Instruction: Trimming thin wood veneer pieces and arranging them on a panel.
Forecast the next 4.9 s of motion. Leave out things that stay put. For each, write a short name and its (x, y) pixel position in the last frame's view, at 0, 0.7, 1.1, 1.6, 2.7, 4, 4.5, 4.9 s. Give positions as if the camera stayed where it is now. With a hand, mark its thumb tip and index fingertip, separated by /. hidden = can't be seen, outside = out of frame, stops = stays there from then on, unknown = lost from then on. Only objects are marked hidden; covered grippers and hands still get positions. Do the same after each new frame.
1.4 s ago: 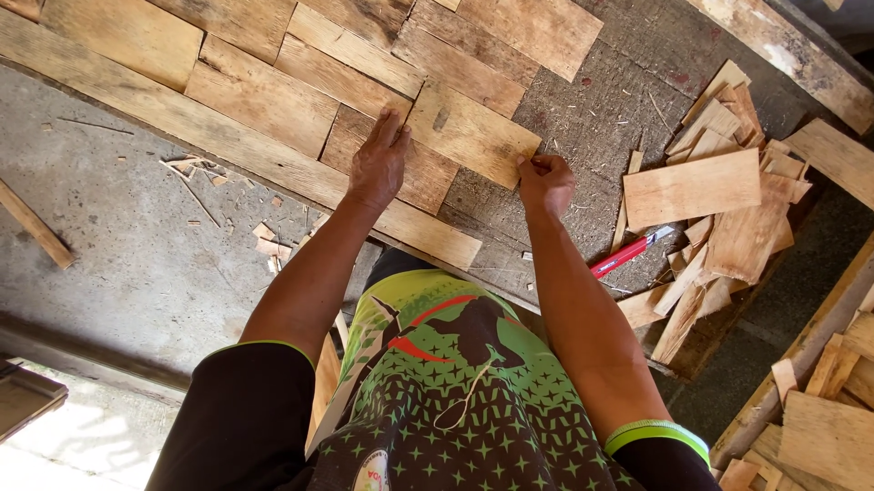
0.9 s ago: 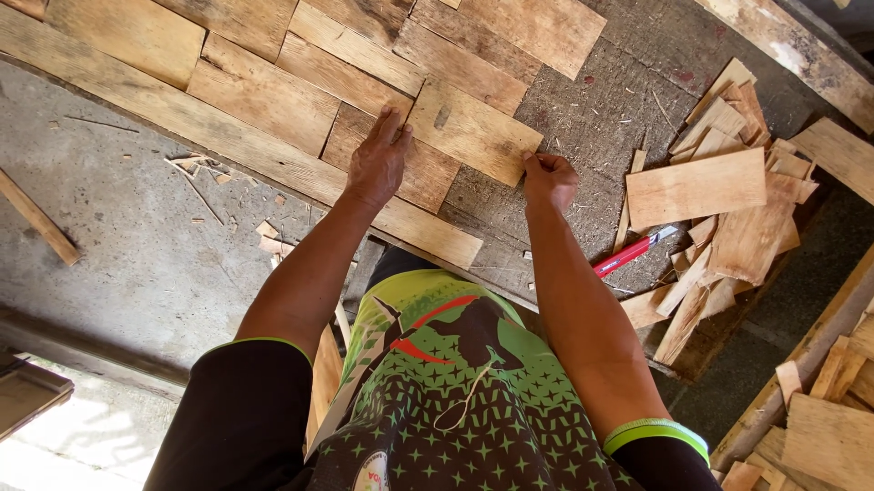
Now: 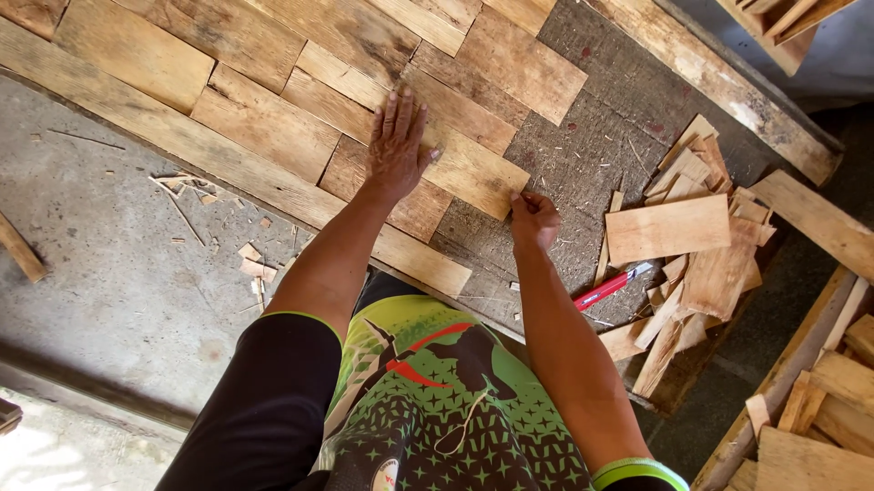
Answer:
narrow curled veneer strip: (658, 355) (658, 355) (658, 355) (658, 355) (658, 355) (668, 333) (651, 302) (651, 302)
short ragged veneer scrap: (625, 340) (625, 340) (625, 340) (625, 340) (625, 340) (625, 340) (614, 348) (586, 297)
left hand: (439, 147)/(422, 101) (434, 140)/(423, 97) (434, 136)/(413, 83) (498, 259)/(511, 208) (476, 308)/(497, 293) (496, 309)/(529, 300) (456, 256)/(462, 250) (445, 261)/(451, 249)
right hand: (514, 193)/(523, 197) (516, 195)/(521, 192) (530, 267)/(537, 258) (508, 302)/(510, 292) (555, 368)/(594, 373) (603, 318)/(627, 313) (593, 336)/(614, 342) (586, 289)/(609, 290)

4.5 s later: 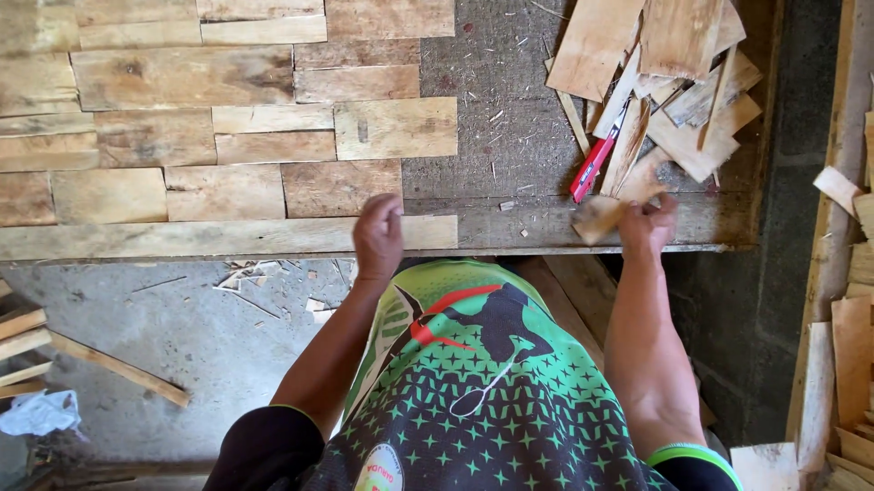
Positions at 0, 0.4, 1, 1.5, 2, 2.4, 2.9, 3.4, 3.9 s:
short ragged veneer scrap: (619, 199) (560, 168) (527, 142) stops
left hand: (398, 207)/(400, 199) (393, 217)/(390, 204) (421, 224)/(420, 207) (480, 237)/(494, 211) (492, 243)/(507, 214) (481, 243)/(490, 224) (392, 268)/(378, 275) (329, 292)/(330, 295) (359, 303)/(358, 300)
right hand: (634, 202)/(666, 193) (588, 159)/(618, 144) (580, 171)/(589, 165) (571, 259)/(586, 240) (546, 286)/(571, 247) (556, 267)/(576, 233) (545, 195)/(561, 185) (432, 147)/(437, 140) (425, 147)/(420, 138)

